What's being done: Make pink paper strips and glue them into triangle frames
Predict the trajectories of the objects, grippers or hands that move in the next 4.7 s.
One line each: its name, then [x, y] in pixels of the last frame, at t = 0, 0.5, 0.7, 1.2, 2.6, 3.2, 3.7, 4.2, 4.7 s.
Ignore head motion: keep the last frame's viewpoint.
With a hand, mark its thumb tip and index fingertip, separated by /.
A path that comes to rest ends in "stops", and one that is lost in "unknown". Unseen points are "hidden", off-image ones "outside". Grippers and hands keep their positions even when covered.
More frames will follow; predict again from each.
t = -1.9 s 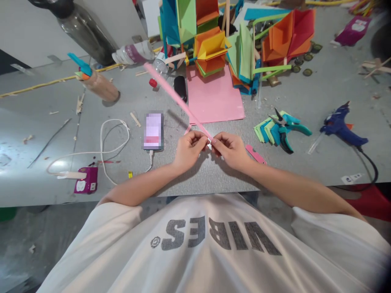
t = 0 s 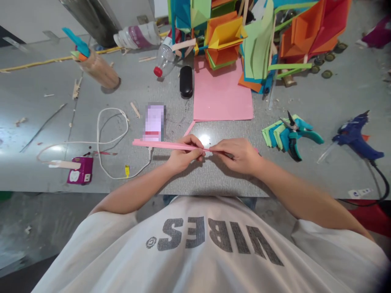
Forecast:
long folded pink paper strip: [182, 147] [175, 152] [178, 145] [181, 145] [188, 137] [195, 144] [197, 150] [190, 148] [181, 141]
left hand: [207, 150]/[200, 149] [207, 154]/[201, 154] [204, 148]/[198, 148] [203, 145]/[197, 147] [188, 134]/[187, 135] [200, 147]/[197, 146] [213, 156]/[206, 150] [199, 150]/[193, 150] [189, 142]/[184, 142]
right hand: [215, 153]/[206, 153] [214, 154]/[209, 157] [213, 154]/[210, 151] [217, 151]/[212, 150] [208, 149]/[206, 148] [205, 150]/[202, 153] [209, 149]/[206, 151] [233, 145]/[233, 126] [339, 151]/[388, 138]

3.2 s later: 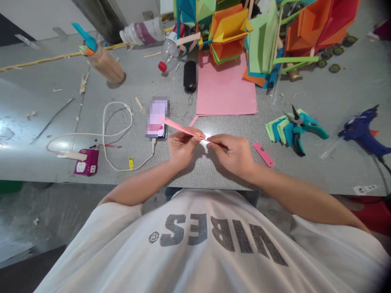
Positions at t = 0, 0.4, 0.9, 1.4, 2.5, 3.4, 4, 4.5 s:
long folded pink paper strip: [199, 136] [200, 143] [193, 139] [185, 132] [182, 133] [179, 140] [178, 144] [176, 141]
blue hot glue gun: [363, 131] [363, 131] [363, 131] [363, 131] hidden [245, 152] [246, 154] [246, 156]
left hand: [203, 138]/[200, 138] [216, 148]/[209, 143] [202, 141]/[196, 142] [193, 132]/[188, 134] [192, 135]/[189, 135] [200, 142]/[196, 138] [203, 146]/[197, 142] [206, 151]/[198, 140]
right hand: [208, 143]/[205, 146] [212, 142]/[208, 145] [236, 136]/[237, 117] [345, 147]/outside unknown

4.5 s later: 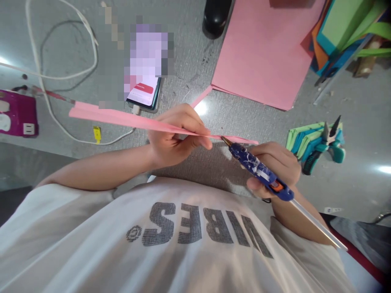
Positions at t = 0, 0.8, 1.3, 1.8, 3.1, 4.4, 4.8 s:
long folded pink paper strip: [174, 129] [168, 113] [157, 107] [141, 102] [107, 92] [150, 150] [156, 152]
blue hot glue gun: [260, 170] [258, 176] [261, 176] [262, 177] [267, 181] [263, 185] [266, 188]
left hand: [216, 158]/[208, 137] [218, 152]/[208, 136] [212, 142]/[202, 132] [203, 140]/[196, 127] [177, 131]/[174, 116] [192, 164]/[188, 151] [198, 166]/[190, 149]
right hand: [244, 187]/[246, 168] [238, 182]/[252, 170] [241, 187]/[256, 170] [245, 181]/[260, 171] [253, 188]/[269, 175] [251, 184]/[269, 177] [251, 191]/[267, 179]

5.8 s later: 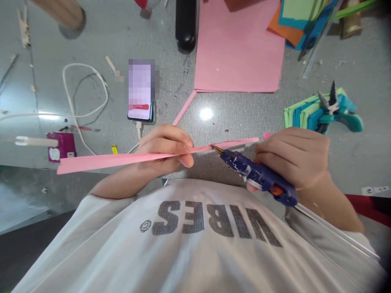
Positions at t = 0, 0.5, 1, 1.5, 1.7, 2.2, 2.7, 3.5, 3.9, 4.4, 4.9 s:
long folded pink paper strip: [168, 155] [173, 154] [172, 153] [161, 134] [163, 129] [162, 127] [168, 123] [187, 121] [189, 123] [191, 126] [193, 128]
blue hot glue gun: [258, 176] [255, 177] [257, 176] [299, 170] [353, 141] outside outside outside stops
left hand: [194, 168]/[187, 153] [199, 166]/[192, 152] [196, 164]/[190, 151] [183, 141]/[177, 132] [177, 132]/[174, 128] [167, 133]/[168, 123] [166, 127]/[169, 119] [190, 126]/[187, 118] [193, 128]/[190, 119] [196, 134]/[195, 126] [201, 137]/[201, 132]
right hand: [256, 161]/[256, 164] [249, 164]/[257, 167] [243, 172]/[257, 165] [263, 174]/[276, 149] [299, 141]/[321, 125] outside [353, 107]/[330, 102] [225, 154]/[223, 156] [219, 152]/[217, 153] [215, 148]/[216, 150] [211, 153]/[215, 152]

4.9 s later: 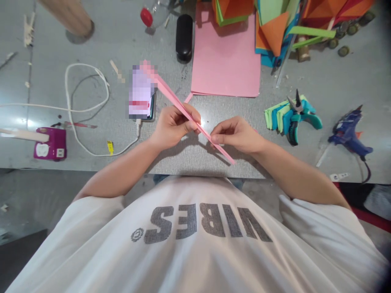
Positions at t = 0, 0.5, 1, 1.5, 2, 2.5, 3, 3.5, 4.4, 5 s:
long folded pink paper strip: [192, 120] [194, 123] [196, 125] [199, 128] [202, 133] [200, 130] [185, 110] [185, 107] [167, 91] [173, 103]
left hand: [200, 124]/[198, 124] [202, 127]/[200, 126] [203, 126]/[200, 125] [204, 131]/[202, 129] [207, 136]/[203, 132] [207, 135]/[203, 132] [191, 113]/[189, 113] [185, 105]/[183, 105] [164, 79]/[163, 89] [180, 101]/[176, 103]
right hand: [208, 141]/[210, 143] [215, 119]/[226, 136] [213, 126]/[220, 133] [209, 134]/[207, 146] [206, 141]/[208, 145] [204, 141]/[207, 146] [212, 137]/[212, 125] [248, 95]/[249, 120] [246, 106]/[248, 114] [232, 108]/[229, 119]

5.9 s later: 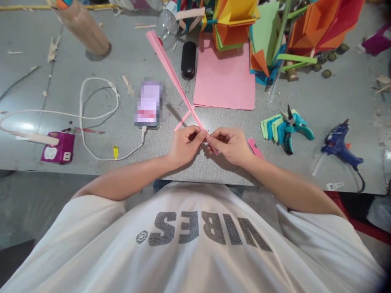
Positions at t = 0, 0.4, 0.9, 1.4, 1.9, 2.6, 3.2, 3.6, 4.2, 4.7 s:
long folded pink paper strip: [188, 103] [196, 103] [179, 102] [176, 101] [178, 97] [171, 108] [187, 88] [185, 85] [186, 85] [176, 84]
left hand: [212, 130]/[203, 143] [210, 128]/[206, 137] [209, 124]/[199, 133] [209, 124]/[199, 132] [213, 133]/[205, 136] [198, 116]/[196, 126] [214, 131]/[202, 140] [208, 128]/[203, 140] [213, 130]/[201, 136] [208, 132]/[204, 137]
right hand: [203, 139]/[210, 146] [207, 135]/[212, 141] [211, 130]/[208, 135] [213, 131]/[218, 135] [202, 142]/[209, 148] [206, 144]/[207, 142] [200, 140]/[207, 149] [204, 139]/[209, 147] stops

